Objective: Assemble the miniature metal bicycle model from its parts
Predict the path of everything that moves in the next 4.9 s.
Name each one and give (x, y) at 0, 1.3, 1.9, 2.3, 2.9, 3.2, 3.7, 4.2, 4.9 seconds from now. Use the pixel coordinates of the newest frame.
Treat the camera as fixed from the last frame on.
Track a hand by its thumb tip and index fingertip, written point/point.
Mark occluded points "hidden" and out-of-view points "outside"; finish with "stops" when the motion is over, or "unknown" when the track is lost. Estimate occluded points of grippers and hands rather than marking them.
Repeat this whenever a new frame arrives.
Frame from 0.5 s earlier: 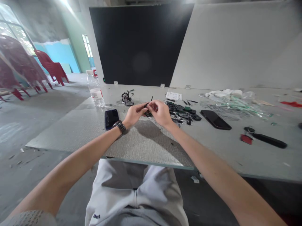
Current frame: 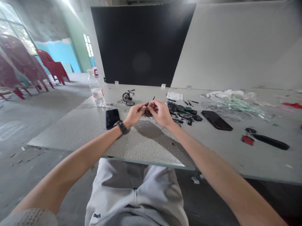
left hand: (148, 106)/(151, 103) (146, 106)/(143, 99) (148, 108)/(146, 111) (150, 110)/(149, 106) (149, 106)/(145, 106) (149, 106)/(145, 104) (148, 107)/(145, 105) (150, 111)/(146, 109) (152, 113)/(151, 102)

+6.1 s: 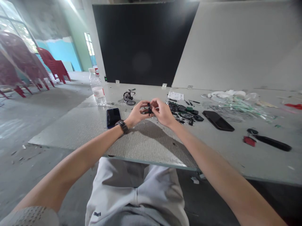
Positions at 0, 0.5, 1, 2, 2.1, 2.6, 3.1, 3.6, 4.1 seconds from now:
left hand: (154, 114)/(151, 104) (154, 115)/(150, 104) (152, 112)/(151, 100) (142, 101)/(143, 102) (141, 101)/(142, 103) (141, 97)/(144, 110) (141, 98)/(142, 111) (144, 99)/(142, 112) (149, 106)/(142, 114)
right hand: (151, 106)/(151, 106) (151, 107)/(151, 106) (151, 105)/(149, 102) (147, 109)/(146, 110) (146, 109)/(146, 110) (147, 106)/(145, 107) (147, 107)/(146, 106) (146, 107)/(146, 110) (145, 113)/(146, 114)

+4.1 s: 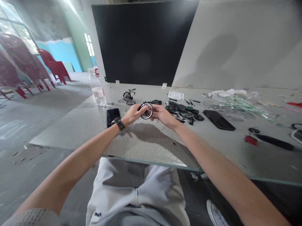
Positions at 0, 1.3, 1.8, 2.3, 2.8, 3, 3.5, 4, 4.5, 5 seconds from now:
miniature front wheel with black fork: (147, 111) (146, 109) (146, 110) (149, 105) (150, 103) (149, 101) (150, 103) (158, 106) (159, 105) (163, 103)
miniature black bicycle frame with rear wheel: (129, 95) (129, 95) (129, 95) (129, 95) (129, 95) (129, 95) (129, 95) (131, 94) (130, 94) (148, 91)
left hand: (149, 106)/(142, 114) (147, 103)/(143, 112) (148, 104)/(143, 112) (145, 101)/(141, 110) (141, 99)/(138, 109) (140, 98)/(138, 108) (142, 101)/(139, 110) (133, 91)/(130, 94) (129, 95)/(128, 94) (143, 92)/(143, 88)
right hand: (145, 113)/(146, 114) (146, 110)/(147, 112) (145, 111)/(147, 114) (152, 100)/(151, 98) (154, 100)/(155, 101) (150, 105)/(152, 106) (148, 106)/(153, 98) (151, 104)/(154, 102) (152, 104)/(154, 100) (159, 99)/(159, 96)

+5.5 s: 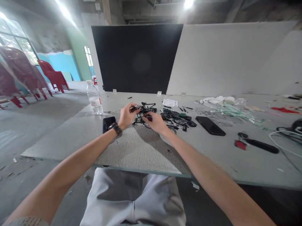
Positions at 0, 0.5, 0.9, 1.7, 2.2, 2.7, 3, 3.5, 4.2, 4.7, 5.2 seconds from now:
miniature front wheel with black fork: (148, 117) (149, 118) (148, 118) (151, 113) (153, 110) (156, 108) (159, 108) stops
left hand: (139, 109)/(139, 106) (139, 109)/(137, 106) (135, 105)/(132, 106) (133, 105)/(132, 106) (134, 105)/(132, 107) (134, 105)/(133, 106) (134, 106)/(133, 106) (135, 106)/(133, 105) (137, 108)/(137, 106) (138, 109)/(139, 106) (138, 109)/(140, 104)
right hand: (143, 117)/(143, 117) (143, 113)/(144, 114) (142, 115)/(142, 113) (142, 117)/(147, 103) (146, 115)/(152, 102) (157, 103)/(151, 104) (153, 105)/(153, 108) stops

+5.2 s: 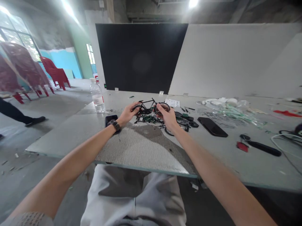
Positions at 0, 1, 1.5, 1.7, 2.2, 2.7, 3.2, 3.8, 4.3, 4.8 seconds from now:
miniature black bicycle frame with rear wheel: (143, 108) (143, 110) (144, 111) (143, 111) (143, 111) (144, 111) (144, 111) (144, 112) (145, 113) (146, 114)
left hand: (141, 108)/(143, 103) (143, 112)/(146, 103) (143, 112)/(146, 103) (142, 112)/(146, 103) (142, 111)/(146, 102) (143, 112)/(147, 103) (143, 112)/(147, 103) (143, 112)/(146, 103) (146, 114)/(148, 104) (145, 114)/(148, 104)

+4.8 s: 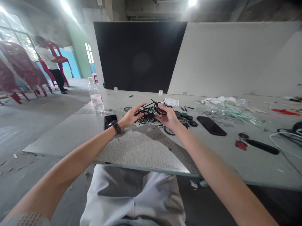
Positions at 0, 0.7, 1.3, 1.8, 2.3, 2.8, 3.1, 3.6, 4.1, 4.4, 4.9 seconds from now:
miniature front wheel with black fork: (162, 108) (161, 107) (157, 110) (154, 112) (151, 115) (150, 122) (150, 121) (149, 122) (141, 105) (140, 105) (135, 101)
miniature black bicycle frame with rear wheel: (145, 113) (145, 114) (141, 118) (138, 121) (135, 122) (135, 124) (134, 125) (134, 125) (132, 106) (132, 106) (129, 103)
left hand: (144, 113)/(147, 103) (145, 113)/(145, 104) (147, 114)/(146, 113) (146, 114)/(141, 117) (146, 117)/(135, 118) (145, 122)/(136, 120) (145, 122)/(136, 121) (145, 122)/(136, 121) (137, 107)/(133, 111) (136, 107)/(134, 109) (132, 103)/(130, 105)
right hand: (158, 104)/(161, 108) (156, 106)/(158, 108) (150, 109)/(151, 110) (147, 112)/(148, 112) (152, 106)/(147, 112) (150, 121)/(150, 121) (151, 121)/(149, 120) (151, 121)/(150, 121) (151, 116)/(149, 118) (143, 121)/(139, 118) (146, 120)/(143, 118)

